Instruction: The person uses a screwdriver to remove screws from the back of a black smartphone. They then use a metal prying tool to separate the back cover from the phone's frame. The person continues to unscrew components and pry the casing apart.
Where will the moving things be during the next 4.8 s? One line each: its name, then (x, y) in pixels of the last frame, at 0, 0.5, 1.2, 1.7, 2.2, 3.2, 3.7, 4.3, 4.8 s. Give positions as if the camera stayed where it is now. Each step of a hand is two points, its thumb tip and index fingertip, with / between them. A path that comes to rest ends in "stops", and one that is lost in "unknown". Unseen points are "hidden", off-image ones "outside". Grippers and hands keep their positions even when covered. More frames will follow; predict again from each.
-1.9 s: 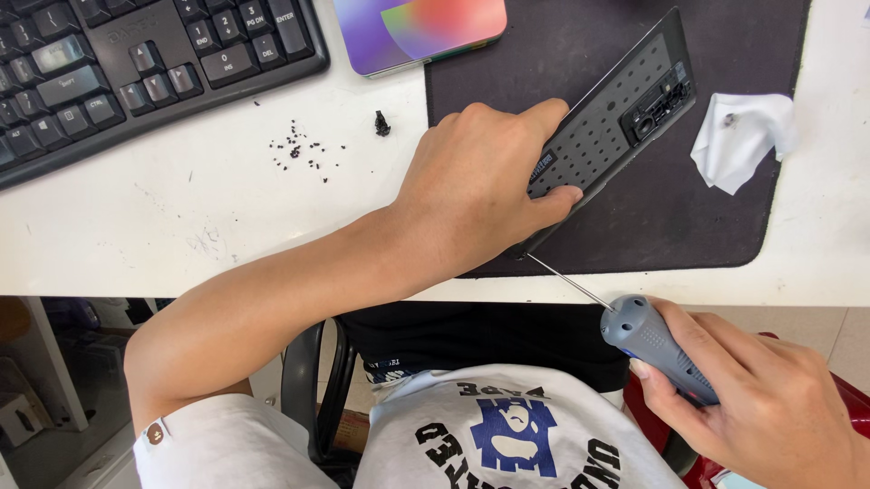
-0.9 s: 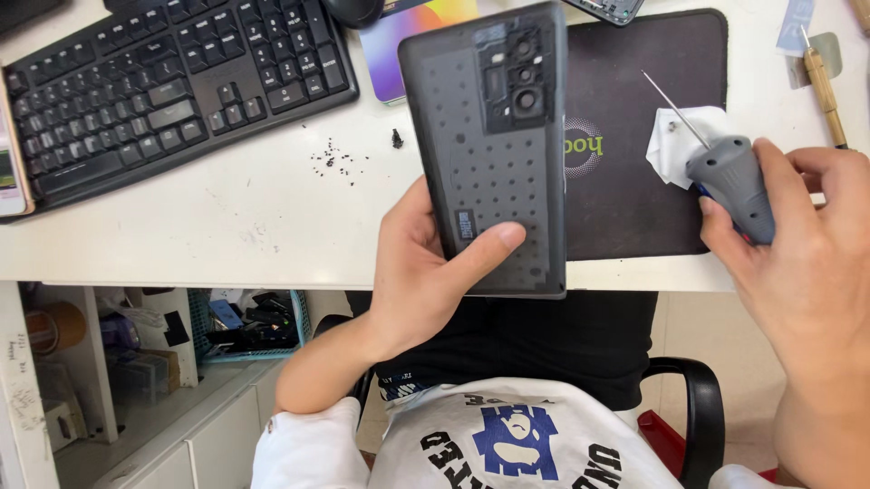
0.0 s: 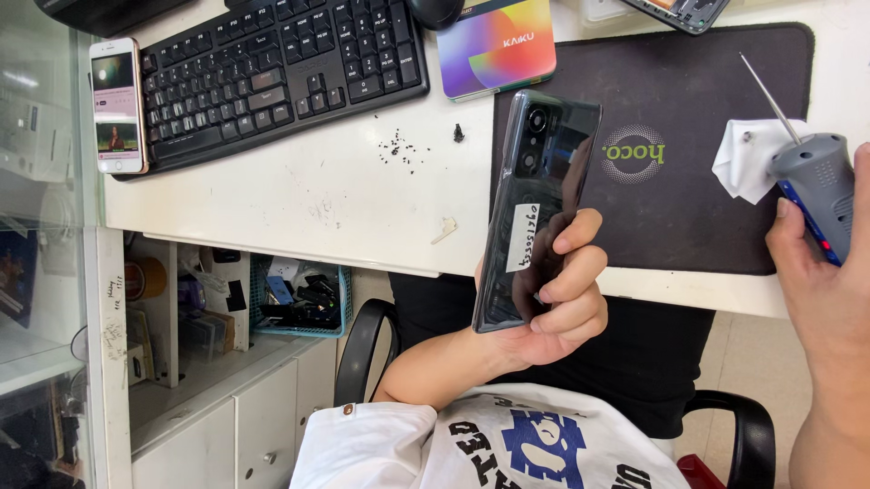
black phone back cover: (534, 211) (561, 201) (566, 205) (549, 199) (550, 179) (551, 180) (542, 182) (592, 212) (598, 220)
gray electric screwdriver tool: (826, 193) (843, 206) stops
left hand: (503, 205)/(548, 259) (601, 267)/(566, 210) (607, 259)/(561, 221) (596, 253)/(544, 222) (587, 231)/(542, 187) (589, 244)/(546, 209) (531, 205)/(548, 235) (578, 212)/(586, 282) (585, 224)/(590, 288)
right hand: (787, 216)/(848, 164) (768, 269)/(794, 247) (634, 291)/(655, 274) (634, 258)/(656, 262) (709, 271)/(727, 271) (660, 269)/(672, 255) (686, 251)/(692, 247) (690, 245)/(693, 245) (671, 359)/(673, 345)

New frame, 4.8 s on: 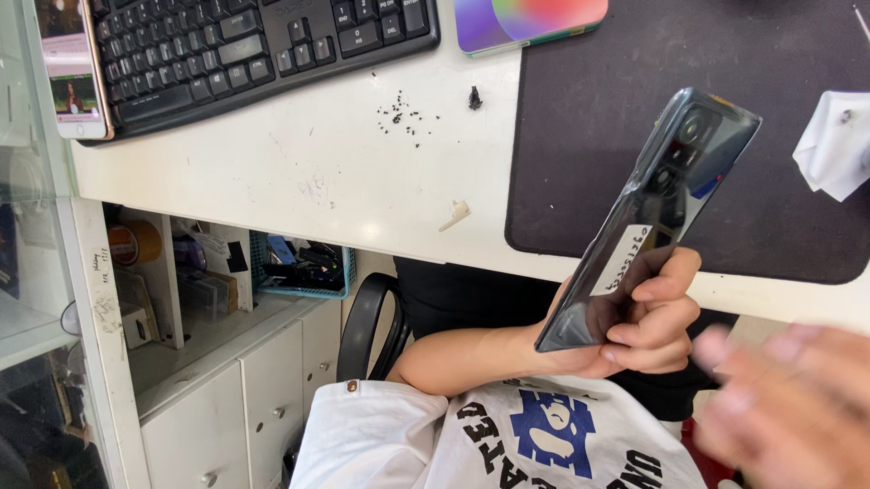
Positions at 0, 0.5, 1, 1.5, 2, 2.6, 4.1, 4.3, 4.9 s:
black phone back cover: (643, 224) (647, 235) (651, 238) (646, 238) (620, 168) (654, 168) (598, 185) (591, 188) (566, 155)
left hand: (625, 229)/(628, 306) (629, 236)/(634, 305) (635, 230)/(635, 310) (627, 233)/(627, 308) (620, 225)/(602, 216) (646, 235)/(606, 243) (681, 242)/(670, 242) (681, 249)/(671, 245) (658, 217)/(657, 220)
right hand: (716, 381)/(723, 369) (576, 445)/(576, 409) (570, 465)/(582, 433) (629, 435)/(647, 433) (706, 307)/(737, 299) (707, 275)/(720, 260) (709, 259)/(725, 266) (709, 263)/(732, 272) (639, 334)/(678, 331)

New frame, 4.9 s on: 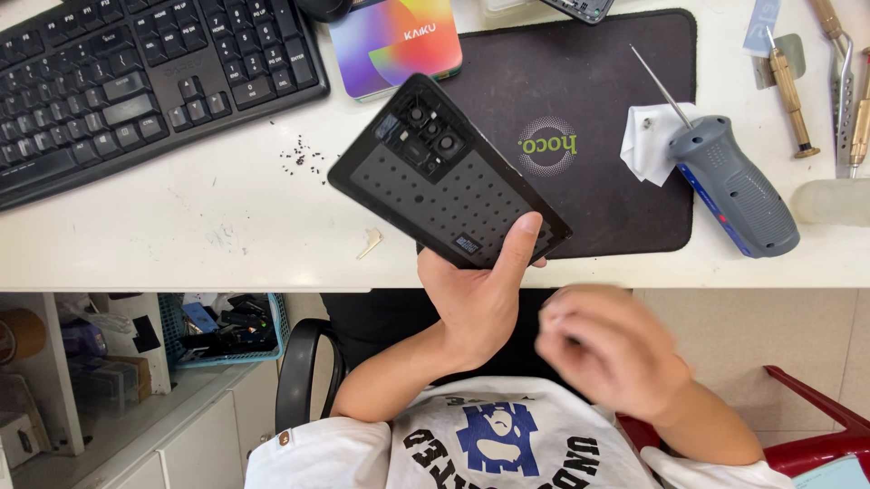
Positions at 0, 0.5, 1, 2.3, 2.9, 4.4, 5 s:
black phone back cover: (450, 179) (459, 184) (480, 200) (461, 177) (471, 186) (457, 183) (452, 234)
black adhesive strip: hidden hidden hidden hidden hidden (547, 272) (523, 326)
left hand: (528, 220)/(528, 222) (538, 232)/(537, 232) (549, 234)/(544, 234) (524, 220)/(517, 212) (540, 230)/(535, 225) (434, 210)/(512, 130) (415, 342)/(493, 164)
right hand: (538, 320)/(561, 308) (578, 258)/(591, 253) (584, 246)/(588, 232) (581, 280)/(615, 281) (583, 247)/(595, 244) (542, 281)/(568, 282) (524, 361)/(546, 354)

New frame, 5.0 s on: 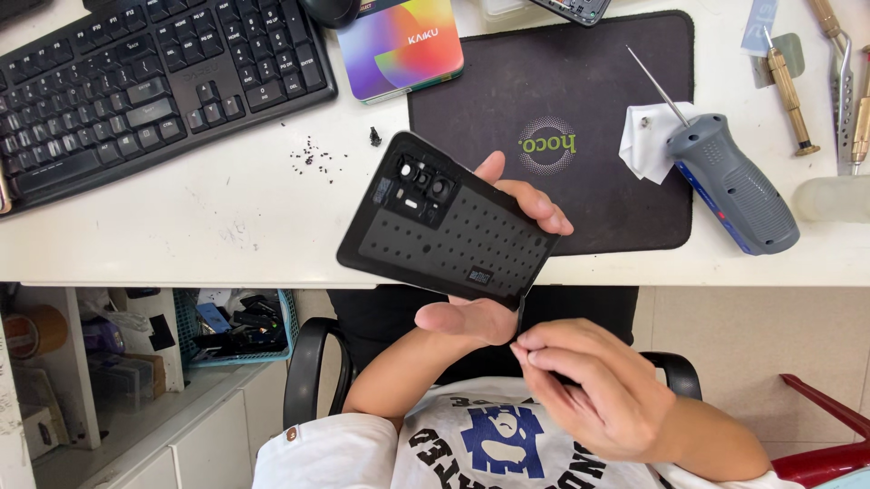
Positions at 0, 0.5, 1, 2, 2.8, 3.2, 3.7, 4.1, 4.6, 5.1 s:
black phone back cover: (449, 228) (456, 195) (494, 190) (506, 254) (434, 317) (435, 316) (449, 207) (461, 206) (456, 219) (452, 234)
black adhesive strip: (519, 319) (564, 345) (635, 271) (640, 260) (432, 184) (345, 152) stops
left hand: (412, 331)/(489, 161) (385, 234)/(499, 144) (415, 179)/(545, 159) (417, 215)/(567, 243) (357, 282)/(491, 307) (359, 280)/(489, 308) (386, 223)/(495, 190) (485, 235)/(462, 145) (481, 238)/(457, 169) (482, 248)/(460, 189)
right hand: (520, 354)/(541, 345) (589, 354)/(617, 337) (637, 285)/(638, 273) (639, 254)/(632, 250) (368, 144)/(360, 134) (350, 146)/(341, 123) (669, 186)/(676, 168) (649, 238)/(658, 214) (592, 257)/(603, 238) (543, 296)/(558, 272)

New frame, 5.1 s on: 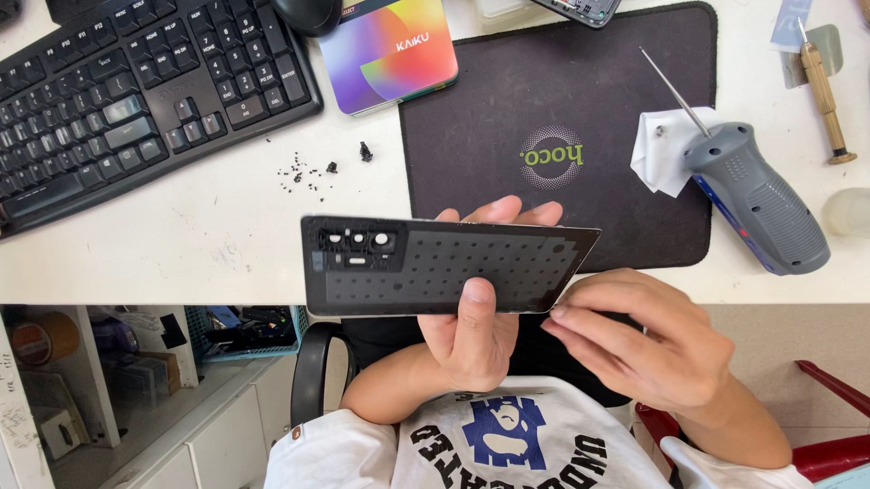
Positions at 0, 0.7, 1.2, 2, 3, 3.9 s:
black phone back cover: (446, 266) (456, 291) (451, 291) (446, 262) (447, 287) (475, 228)
left hand: (479, 280)/(455, 219) (488, 289)/(463, 228) (486, 288)/(468, 234) (478, 275)/(466, 206) (482, 284)/(457, 225) (517, 238)/(501, 172)
right hand: (546, 325)/(562, 303) (546, 310)/(557, 288) (543, 310)/(557, 288) (542, 309)/(560, 287) (556, 311)/(574, 300) (563, 285)/(562, 258)

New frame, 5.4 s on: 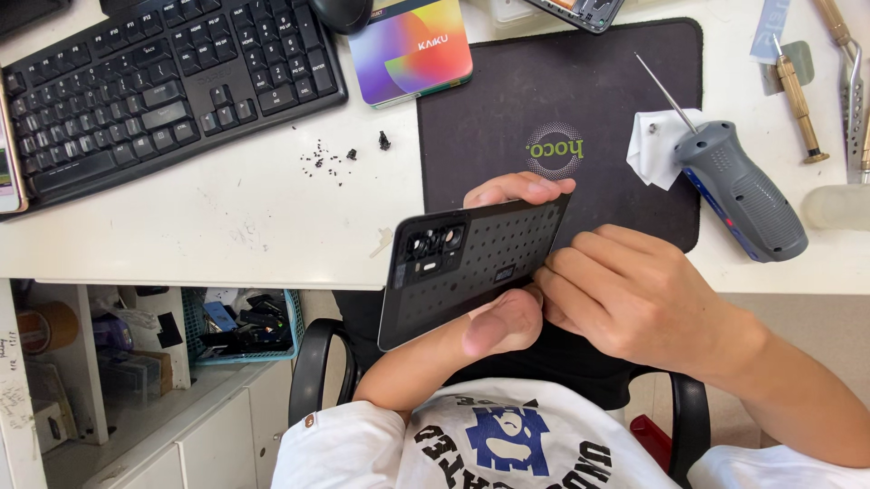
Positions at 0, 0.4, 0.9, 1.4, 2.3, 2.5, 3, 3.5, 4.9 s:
black phone back cover: (470, 268) (442, 240) (459, 243) (455, 238) (459, 232) (461, 236) (456, 230) (458, 233) (472, 237)
left hand: (481, 346)/(507, 201) (381, 333)/(461, 190) (408, 326)/(491, 203) (397, 317)/(485, 200) (394, 306)/(491, 204) (400, 312)/(499, 207) (393, 306)/(489, 198) (414, 316)/(494, 187) (412, 318)/(534, 225)
right hand: (555, 296)/(551, 271) (542, 312)/(558, 294) (543, 315)/(550, 295) (551, 308)/(561, 285) (554, 329)/(563, 297) (557, 330)/(555, 302) (545, 326)/(554, 302) (571, 322)/(556, 291) (542, 333)/(546, 307)

